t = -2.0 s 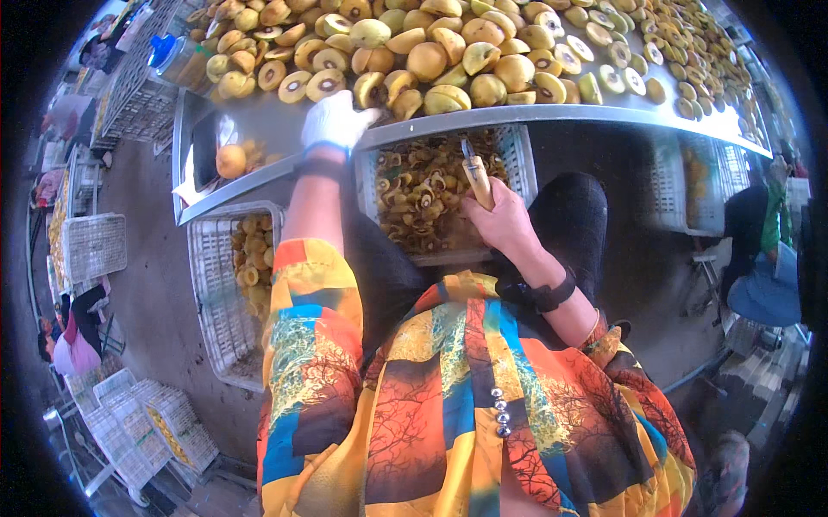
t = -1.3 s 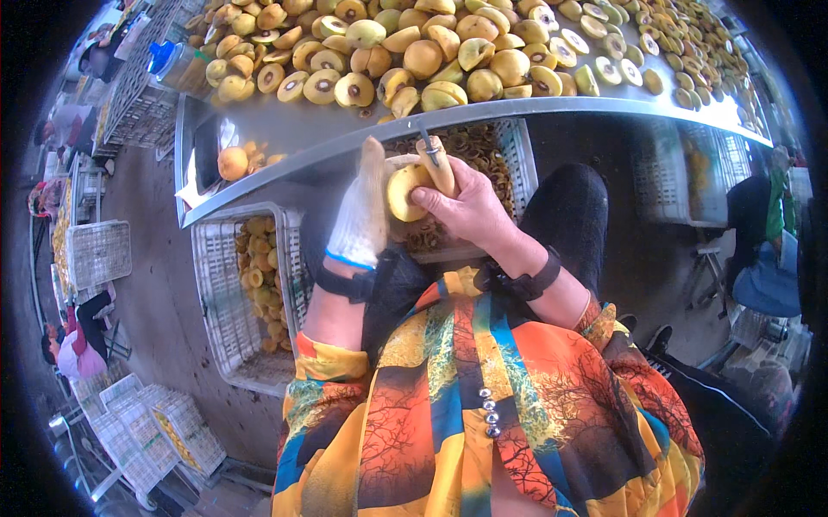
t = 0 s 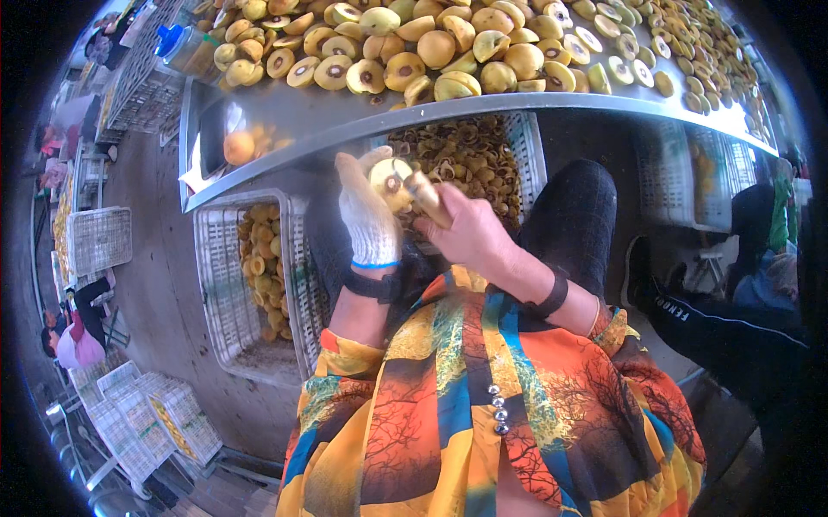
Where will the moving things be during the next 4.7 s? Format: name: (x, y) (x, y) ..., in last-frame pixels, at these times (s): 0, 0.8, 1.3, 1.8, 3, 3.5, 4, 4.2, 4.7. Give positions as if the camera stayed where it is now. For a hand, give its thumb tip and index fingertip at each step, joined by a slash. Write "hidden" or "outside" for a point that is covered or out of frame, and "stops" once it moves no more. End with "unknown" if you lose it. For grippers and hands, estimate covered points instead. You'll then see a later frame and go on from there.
wooden-handled pitting knife: (424, 195) (422, 207) (435, 194) (429, 196) (424, 215) (424, 219) (425, 221) (424, 216) hidden
yellow peach half: (391, 184) (401, 182) (407, 173) (411, 168) (411, 187) (421, 192) (422, 189) (419, 181) (368, 175)
left hand: (337, 160)/(387, 156) (349, 140)/(408, 157) (348, 140)/(407, 142) (371, 153)/(397, 145) (384, 140)/(422, 149) (400, 147)/(427, 165) (409, 138)/(432, 165) (399, 138)/(425, 160) (330, 170)/(366, 158)
right hand: (417, 220)/(436, 201) (428, 237)/(440, 224) (430, 227)/(437, 218) (432, 234)/(445, 218) (430, 246)/(436, 232) (417, 258)/(421, 251) (420, 259)/(416, 246) (419, 250)/(414, 233) (449, 212)/(456, 203)

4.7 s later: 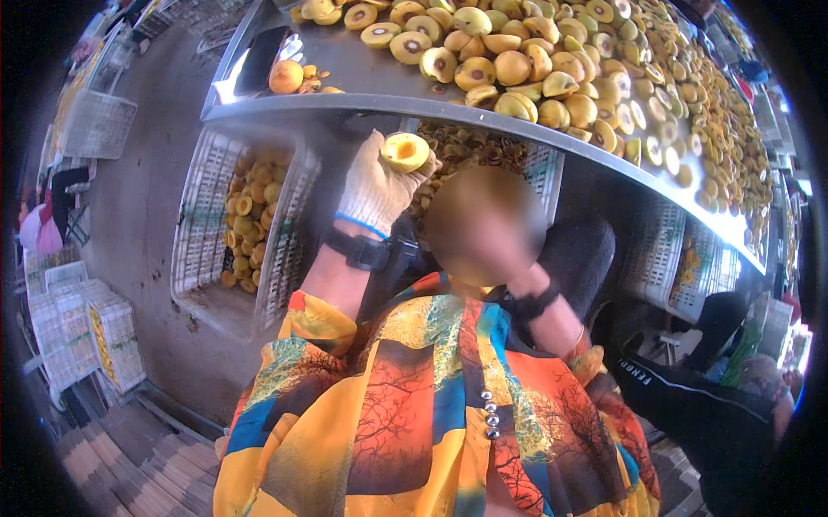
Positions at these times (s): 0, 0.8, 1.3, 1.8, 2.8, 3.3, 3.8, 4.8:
wooden-handled pitting knife: hidden hidden (483, 190) (486, 178) (506, 167) (469, 197) (454, 210) (457, 198)
yellow peach half: (439, 65) (439, 65) hidden hidden (452, 168) (454, 169) (448, 184) (453, 172)
left hand: (371, 133)/(410, 136) (432, 169)/(433, 163) (428, 95)/(417, 70) (415, 63)/(410, 47) (429, 126)/(468, 148) (432, 143)/(454, 143) (445, 145)/(459, 159) (435, 141)/(454, 146)
right hand: (462, 216)/(470, 210) (471, 230)/(470, 224) (473, 217)/(476, 208) (474, 205)/(481, 197) (482, 190)/(507, 178) (459, 227)/(482, 221) (454, 250)/(470, 235) (455, 243)/(468, 220)

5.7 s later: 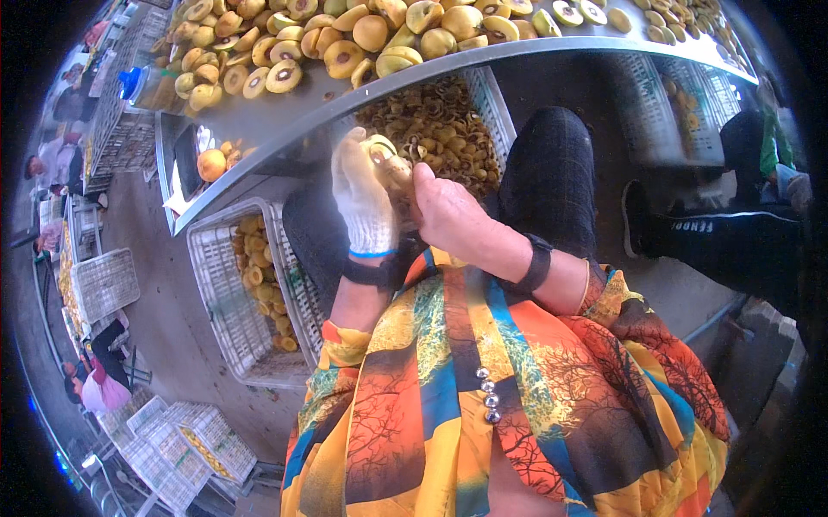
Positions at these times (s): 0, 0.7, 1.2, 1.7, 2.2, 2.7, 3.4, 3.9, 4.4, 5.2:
wooden-handled pitting knife: (400, 174) (392, 195) (390, 193) (397, 193) (394, 197) (397, 165) (408, 122) (350, 149) (398, 169) (413, 50)
yellow peach half: (378, 155) (376, 164) (385, 164) (389, 158) (389, 161) (350, 170) (399, 164) (349, 189) hidden hidden
left hand: (343, 144)/(365, 136) (344, 143)/(364, 134) (360, 132)/(385, 140) (372, 128)/(385, 135) (378, 139)/(387, 139) (313, 156)/(351, 152) (370, 139)/(386, 130) (327, 153)/(337, 141) (235, 215)/(222, 211) (346, 62)/(327, 63)
right hand: (420, 206)/(425, 191) (403, 224)/(412, 211) (391, 229)/(397, 227) (393, 229)/(397, 224) (396, 234)/(397, 227) (387, 199)/(397, 193) (399, 155)/(412, 146) (359, 186)/(370, 179) (405, 194)/(412, 176) (402, 78)/(424, 68)

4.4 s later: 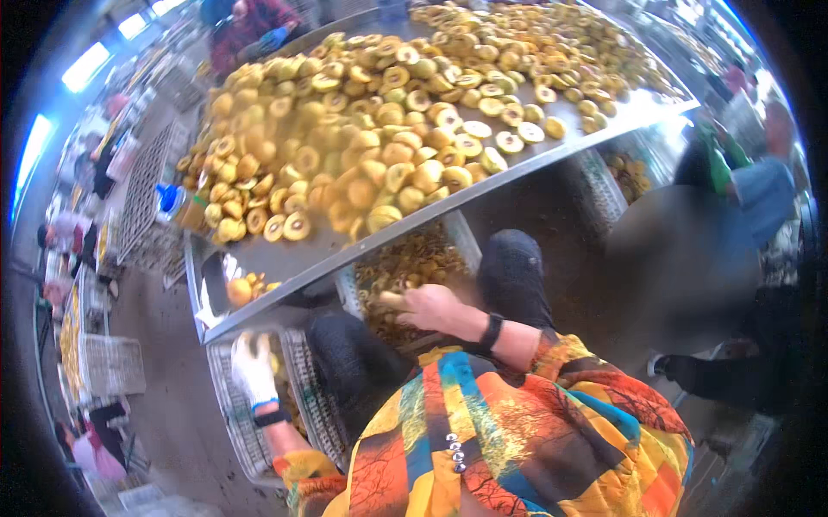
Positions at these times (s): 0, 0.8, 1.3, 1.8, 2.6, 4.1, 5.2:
wooden-handled pitting knife: (391, 301) (393, 208) (403, 211) (377, 230) (378, 268) (393, 249) (377, 299)
yellow peach half: (343, 217) (347, 221) (350, 224) (356, 254) (362, 261) (360, 272) (365, 273)
left hand: (263, 334)/(250, 330) (345, 216)/(330, 214) (347, 212)/(349, 215) (310, 249)/(348, 233) (321, 252)/(347, 244) (328, 258)/(352, 255) (340, 260)/(352, 254)
right hand: (397, 320)/(402, 306) (387, 233)/(402, 222) (391, 237)/(407, 211) (360, 253)/(371, 237) (381, 290)/(402, 284) (391, 267)/(407, 254) (385, 319)/(390, 308)

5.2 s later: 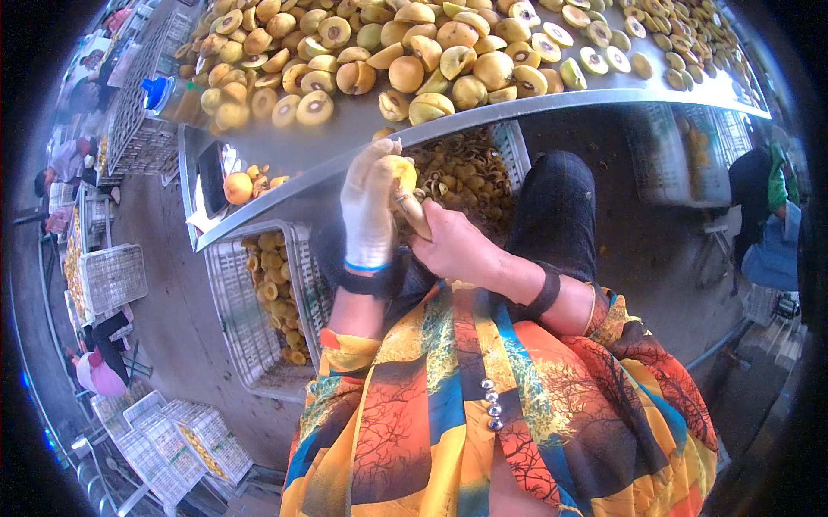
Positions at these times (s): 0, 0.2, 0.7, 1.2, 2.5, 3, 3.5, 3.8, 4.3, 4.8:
wooden-handled pitting knife: (410, 211) (408, 217) (407, 223) (415, 202) hidden (423, 181) (417, 209) (417, 205) (416, 205) (409, 217)
yellow peach half: (399, 176) (399, 186) (404, 191) (345, 186) hidden hidden hidden hidden hidden hidden
yellow peach half: (314, 109) (314, 109) (314, 109) (314, 109) hidden (380, 206) (392, 203) (394, 197) (396, 190) (385, 195)
left hand: (370, 159)/(385, 150) (368, 154)/(396, 159) (388, 151)/(414, 163) (305, 170)/(342, 164) (433, 178)/(412, 152) (354, 182)/(373, 174) (374, 191)/(377, 173) (360, 182)/(376, 165) (365, 177)/(378, 161) (348, 169)/(375, 163)
right hand: (417, 238)/(424, 224) (412, 249)/(416, 244) (407, 257)/(409, 251) (407, 237)/(411, 231) (430, 164)/(428, 168) (421, 209)/(445, 194) (422, 239)/(442, 227) (422, 236)/(441, 226) (420, 238)/(438, 226) (409, 244)/(421, 234)

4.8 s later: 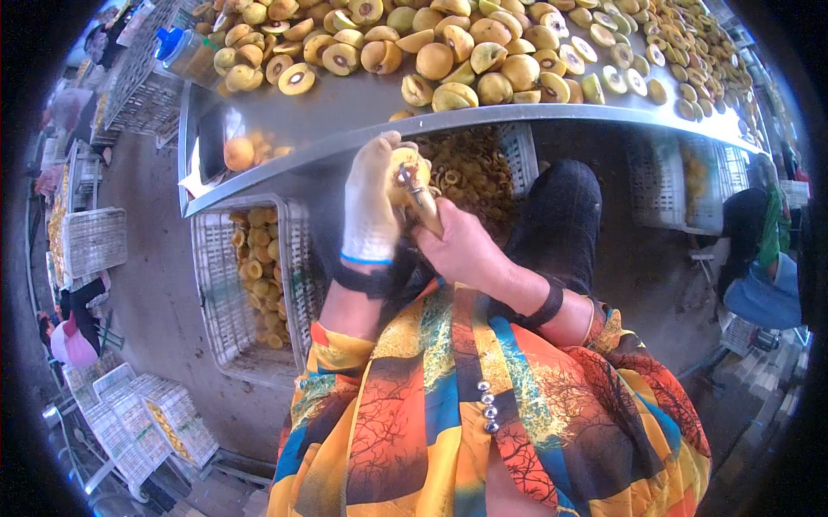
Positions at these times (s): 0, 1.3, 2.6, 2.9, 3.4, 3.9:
wooden-handled pitting knife: (422, 203) (413, 214) (428, 192) (437, 199) (456, 190) (408, 199)
yellow peach half: (406, 174) (412, 185) (440, 165) (447, 169) (387, 151) (398, 160)
left hand: (369, 143)/(395, 142) (399, 161)/(411, 164) (423, 130)/(436, 142) (429, 134)/(437, 144) (333, 122)/(387, 123) (351, 131)/(385, 133)
right hand: (419, 230)/(431, 222) (419, 254)/(428, 264) (422, 229)/(425, 226) (427, 233)/(434, 229) (449, 223)/(459, 212) (409, 233)/(407, 216)

